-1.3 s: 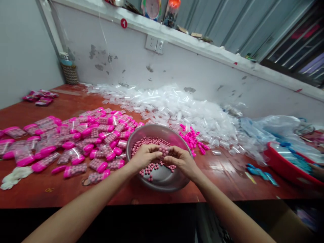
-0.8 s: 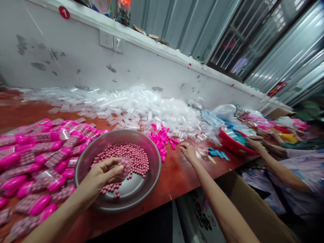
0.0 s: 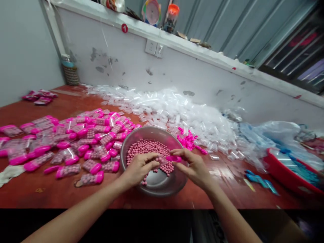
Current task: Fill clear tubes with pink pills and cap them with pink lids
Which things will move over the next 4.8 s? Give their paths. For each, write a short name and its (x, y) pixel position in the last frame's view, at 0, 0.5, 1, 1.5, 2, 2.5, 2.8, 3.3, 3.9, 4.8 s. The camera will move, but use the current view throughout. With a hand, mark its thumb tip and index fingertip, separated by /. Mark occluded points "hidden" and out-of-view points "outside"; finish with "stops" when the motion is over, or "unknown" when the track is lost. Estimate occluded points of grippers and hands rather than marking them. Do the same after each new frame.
clear plastic tube: (161, 161) (153, 164) (154, 169) (156, 170) (159, 172) (163, 165) (161, 164) (158, 164) (155, 165) (156, 168)
pink lid: (173, 159) (160, 163) (159, 168) (161, 169) (163, 171) (170, 164) (166, 163) (162, 163) (159, 164) (163, 168)
left hand: (161, 162)/(166, 158) (157, 165)/(161, 170) (156, 171)/(160, 177) (158, 170)/(161, 176) (159, 170)/(163, 174) (161, 166)/(166, 169) (160, 167)/(165, 170) (158, 164)/(164, 163) (157, 164)/(161, 166) (159, 167)/(166, 162)
right hand: (175, 161)/(173, 156) (160, 168)/(154, 159) (161, 172)/(154, 164) (165, 174)/(156, 161) (167, 175)/(158, 161) (170, 171)/(165, 156) (168, 169)/(162, 155) (164, 169)/(158, 156) (160, 168)/(154, 155) (164, 165)/(160, 163)

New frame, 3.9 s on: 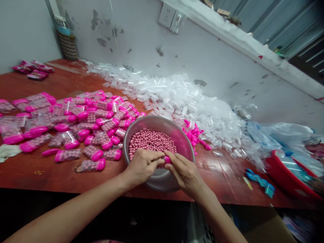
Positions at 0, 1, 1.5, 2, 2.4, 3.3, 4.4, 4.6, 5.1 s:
clear plastic tube: hidden hidden hidden (217, 158) (165, 167) (150, 147) (170, 154) (169, 154) (173, 154)
left hand: (165, 159)/(169, 162) (168, 163)/(175, 158) unknown
right hand: (169, 164)/(163, 150) (174, 163)/(169, 159) (222, 153)/(219, 146) (220, 153)/(220, 155) (169, 171)/(171, 164) (146, 155)/(148, 148) (210, 145)/(208, 143) (208, 147)/(210, 145) (210, 150)/(208, 144)

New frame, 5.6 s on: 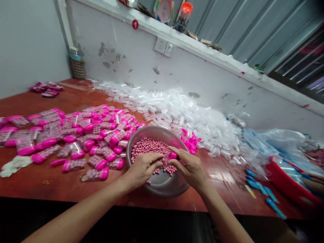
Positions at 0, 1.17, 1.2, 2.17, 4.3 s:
clear plastic tube: (165, 159) (159, 158) (159, 159) (156, 157) hidden
pink lid: (172, 156) (164, 157) (164, 157) (161, 155) hidden
left hand: (164, 162)/(170, 162) (159, 160)/(165, 157) (159, 160)/(165, 156) (157, 156)/(162, 154) (148, 141)/(148, 136)
right hand: (170, 161)/(167, 148) (166, 162)/(161, 151) (166, 162)/(162, 151) (164, 160)/(160, 147) (208, 154)/(210, 155)

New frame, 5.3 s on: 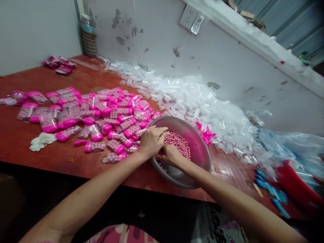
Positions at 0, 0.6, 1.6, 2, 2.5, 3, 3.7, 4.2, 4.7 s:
clear plastic tube: (161, 153) (181, 150) (195, 153) (192, 150) (188, 150) (193, 149) (184, 151) (186, 159) (184, 149)
pink lid: hidden hidden hidden (215, 158) (213, 165) (220, 171) (192, 147) (194, 159) (191, 145)
left hand: (168, 132)/(169, 129) (182, 145)/(186, 140) (196, 153)/(192, 149) (196, 154)/(191, 147) (192, 153)/(186, 146) (195, 151)/(193, 147) (190, 156)/(190, 159) (188, 166)/(187, 171) (191, 153)/(192, 152)
right hand: (159, 156)/(161, 153) (187, 149)/(185, 143) (197, 158)/(197, 156) (217, 160)/(213, 158) (220, 169)/(215, 167) (222, 173)/(223, 176) (195, 156)/(191, 154) (195, 167)/(190, 147) (179, 161)/(196, 139)

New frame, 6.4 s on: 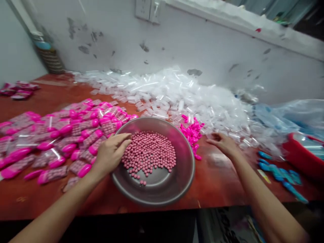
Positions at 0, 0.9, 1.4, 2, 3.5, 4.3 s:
clear plastic tube: (213, 137) (142, 164) (147, 154) (158, 169) (157, 161) (146, 166)
pink lid: hidden hidden hidden hidden (199, 146) (154, 163)
left hand: (129, 139)/(132, 135) (126, 151)/(133, 144) (142, 158)/(148, 144) (157, 170)/(164, 162) (157, 163)/(161, 158) (152, 168)/(158, 168)
right hand: (207, 138)/(210, 134) (140, 172)/(147, 166) (144, 168)/(144, 158) (167, 173)/(158, 164) (201, 149)/(196, 138) (158, 173)/(153, 158)

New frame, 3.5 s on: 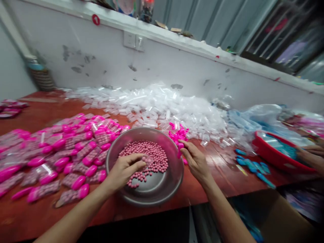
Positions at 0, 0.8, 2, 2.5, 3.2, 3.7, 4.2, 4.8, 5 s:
clear plastic tube: (147, 161) (138, 166) hidden hidden hidden hidden hidden hidden hidden
pink lid: (181, 146) (144, 163) hidden hidden hidden hidden hidden hidden hidden
clear plastic tube: hidden hidden hidden (206, 143) (189, 143) (143, 180) (132, 164) (147, 156) (142, 157)
left hand: (147, 162)/(150, 159) (142, 167)/(148, 167) unknown
right hand: (182, 148)/(178, 140) (148, 171)/(143, 159) (172, 154)/(167, 147) (207, 141)/(210, 142) (187, 148)/(185, 141) (149, 181)/(149, 180) (129, 171)/(129, 165) (149, 165)/(151, 154) (186, 149)/(184, 146)

